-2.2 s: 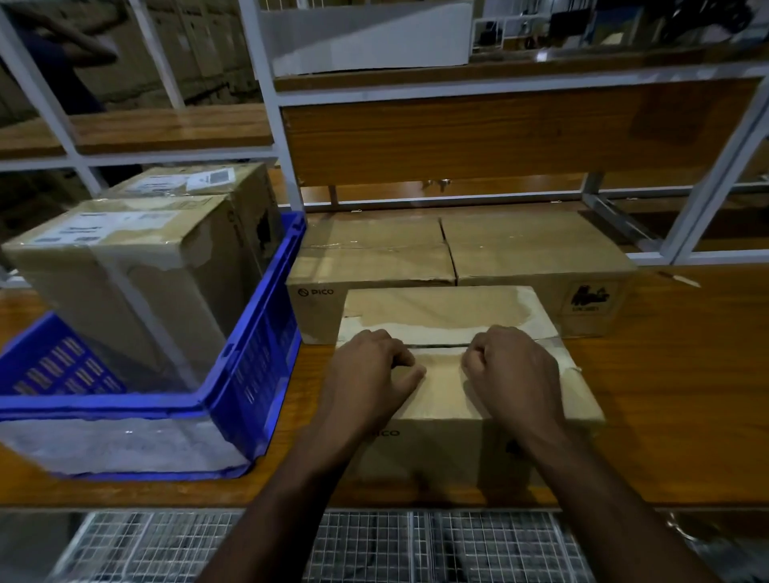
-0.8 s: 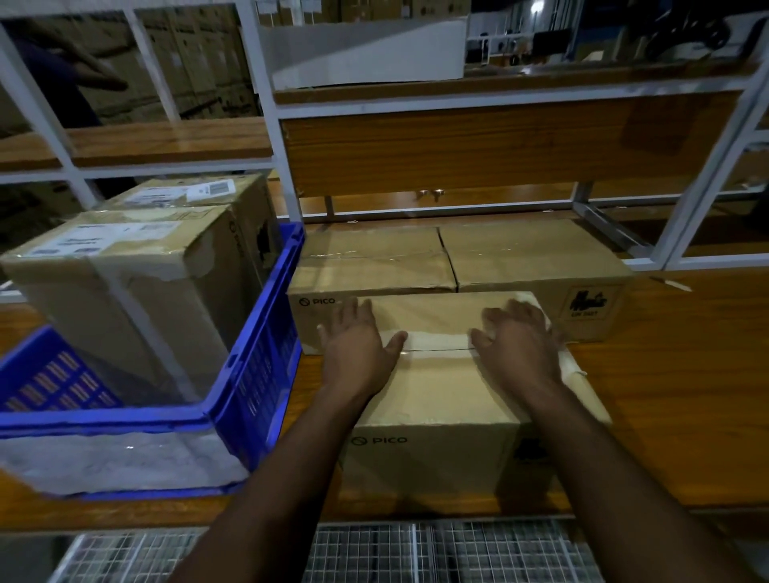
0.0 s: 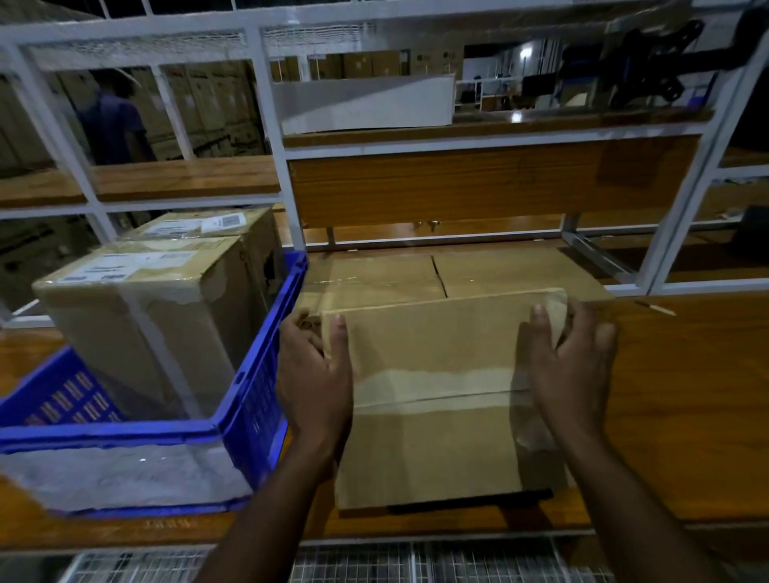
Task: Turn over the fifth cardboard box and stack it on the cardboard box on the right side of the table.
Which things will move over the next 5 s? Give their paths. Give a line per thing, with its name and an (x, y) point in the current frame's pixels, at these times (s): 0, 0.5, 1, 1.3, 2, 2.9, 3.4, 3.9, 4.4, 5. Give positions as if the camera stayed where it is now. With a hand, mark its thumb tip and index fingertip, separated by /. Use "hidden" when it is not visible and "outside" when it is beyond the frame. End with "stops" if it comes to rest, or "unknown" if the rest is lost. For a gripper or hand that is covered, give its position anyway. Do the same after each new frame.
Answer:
taped PICO cardboard box: (447, 399) (442, 402) (440, 395) (441, 391) (440, 392) (443, 383) (452, 385) (454, 383) (441, 424) (437, 423)
left hand: (337, 316)/(310, 310) (333, 360)/(326, 365) (406, 347)/(382, 307) (402, 345)/(381, 308) (388, 337)/(361, 298) (362, 333)/(347, 341) (369, 350)/(344, 353) (371, 418)/(323, 377) (338, 423)/(321, 401) (424, 426)/(408, 391)
right hand: (538, 307)/(568, 298) (540, 338)/(569, 339) (431, 336)/(438, 322) (419, 335)/(428, 304) (466, 319)/(475, 289) (527, 328)/(523, 321) (542, 347)/(558, 318) (563, 384)/(584, 343) (521, 454)/(568, 410) (465, 420)/(462, 412)

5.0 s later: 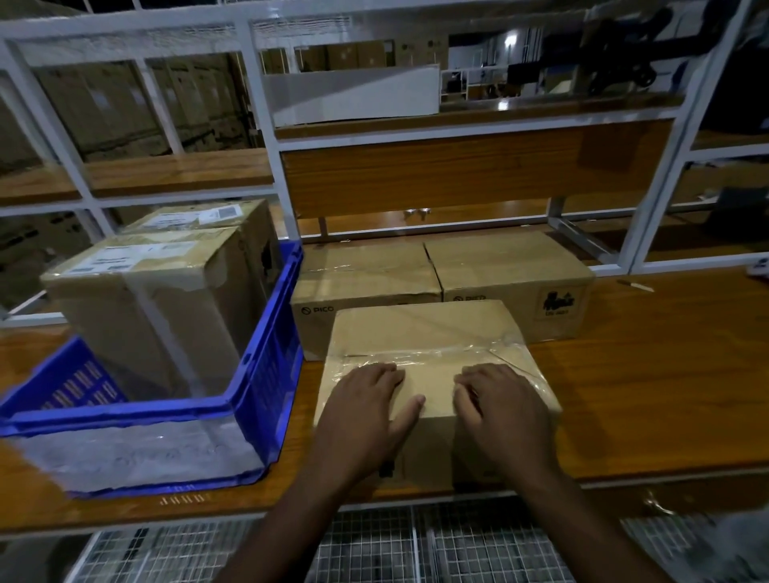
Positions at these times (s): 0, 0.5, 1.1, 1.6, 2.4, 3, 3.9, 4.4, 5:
left hand: (421, 392)/(405, 364) (407, 357)/(399, 334) (396, 349)/(369, 321) (377, 345)/(332, 315) (342, 363)/(301, 330) (391, 343)/(381, 310) (408, 342)/(385, 304) (376, 330)/(371, 313) (379, 335)/(347, 305)
right hand: (459, 387)/(456, 380) (439, 350)/(440, 330) (430, 348)/(449, 321) (455, 336)/(498, 309) (527, 315)/(586, 293) (466, 337)/(465, 320) (453, 326)/(464, 304) (476, 324)/(491, 327) (476, 321)/(498, 304)

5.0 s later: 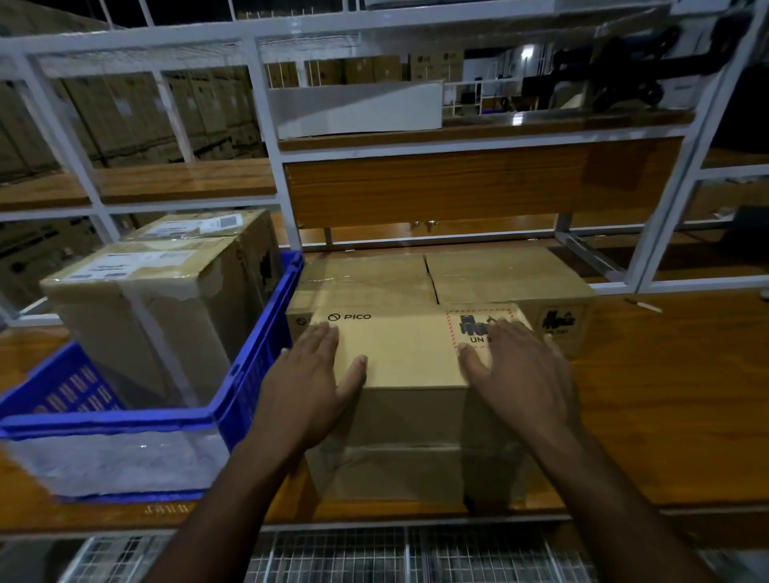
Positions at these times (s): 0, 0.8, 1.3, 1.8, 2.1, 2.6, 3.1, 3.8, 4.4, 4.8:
taped PICO cardboard box: (423, 402) (423, 400) (427, 399) (454, 368) (431, 374) (424, 370) (423, 370) (429, 367) (428, 373) (426, 351)
left hand: (364, 354)/(336, 320) (403, 345)/(395, 310) (347, 352)/(311, 318) (335, 372)/(340, 374) (316, 357)/(356, 360) (371, 334)/(372, 315) (364, 324)/(364, 319) (390, 306)/(390, 282) (349, 393)/(361, 373) (340, 391)/(346, 373)
right hand: (465, 342)/(490, 324) (426, 329)/(449, 318) (534, 395)/(542, 400) (440, 289)/(471, 256) (341, 362)/(350, 315) (393, 355)/(420, 317) (468, 316)/(477, 305) (453, 290)/(461, 278) (501, 410)/(497, 406) (500, 409)/(495, 391)

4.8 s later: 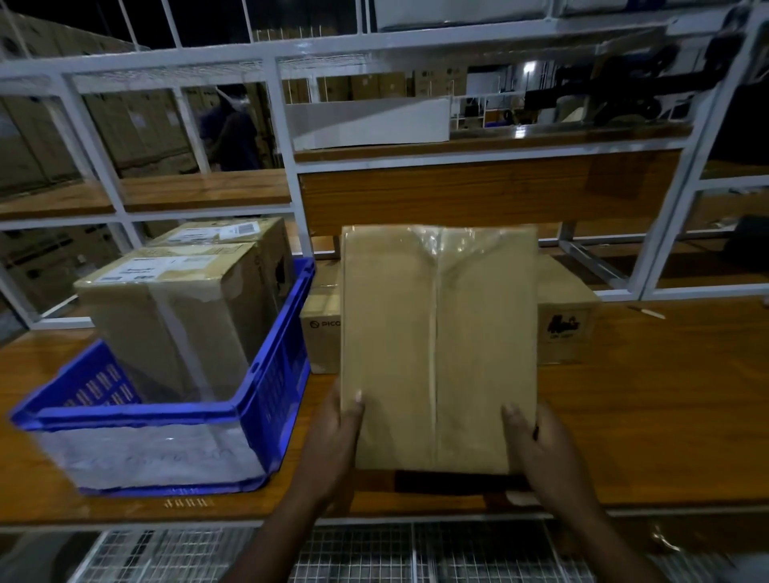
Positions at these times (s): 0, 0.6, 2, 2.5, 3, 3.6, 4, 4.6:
taped PICO cardboard box: (437, 349) (465, 271) (441, 366) (460, 369) (510, 359) (642, 257) (614, 250) (563, 237)
left hand: (357, 385)/(362, 369) (314, 294)/(338, 260) (403, 321)/(396, 309) (329, 359)/(317, 336) (409, 402)/(416, 408) (529, 323)/(494, 293) (498, 233)/(480, 223) (474, 238)/(453, 231)
right hand: (508, 403)/(503, 388) (603, 256)/(600, 206) (443, 346)/(458, 314) (471, 328)/(492, 300) (605, 328)/(616, 310) (750, 284)/(752, 284) (692, 212)/(675, 212) (616, 227)/(610, 220)

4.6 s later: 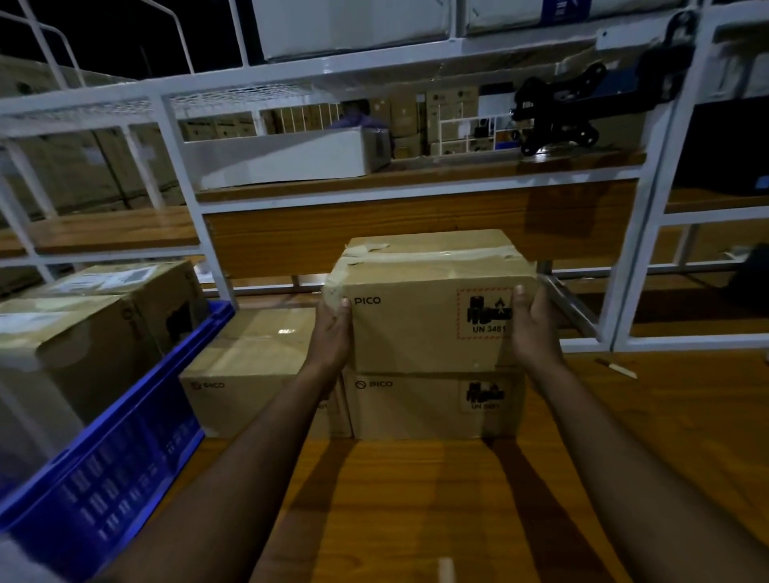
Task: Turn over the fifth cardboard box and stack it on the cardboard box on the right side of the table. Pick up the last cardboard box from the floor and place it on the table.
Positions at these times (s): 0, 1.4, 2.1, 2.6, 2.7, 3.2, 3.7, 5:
taped PICO cardboard box: (433, 303) (371, 319) stops
left hand: (347, 296)/(335, 284) (105, 507)/(93, 482) unknown
right hand: (521, 284)/(524, 271) (185, 474)/(197, 437) outside unknown

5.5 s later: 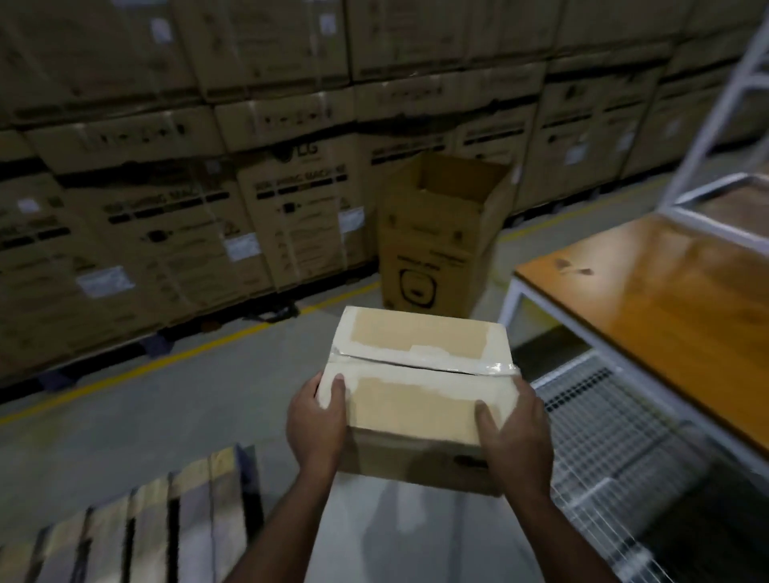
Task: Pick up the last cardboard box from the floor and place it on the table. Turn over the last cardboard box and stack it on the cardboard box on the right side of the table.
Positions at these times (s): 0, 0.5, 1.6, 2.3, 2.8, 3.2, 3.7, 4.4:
PICO cardboard box with pale torn flaps: (421, 394) (727, 577) hidden hidden hidden hidden hidden hidden
left hand: (334, 375)/(332, 375) (551, 466)/(542, 443) unknown
right hand: (478, 403)/(514, 377) outside unknown

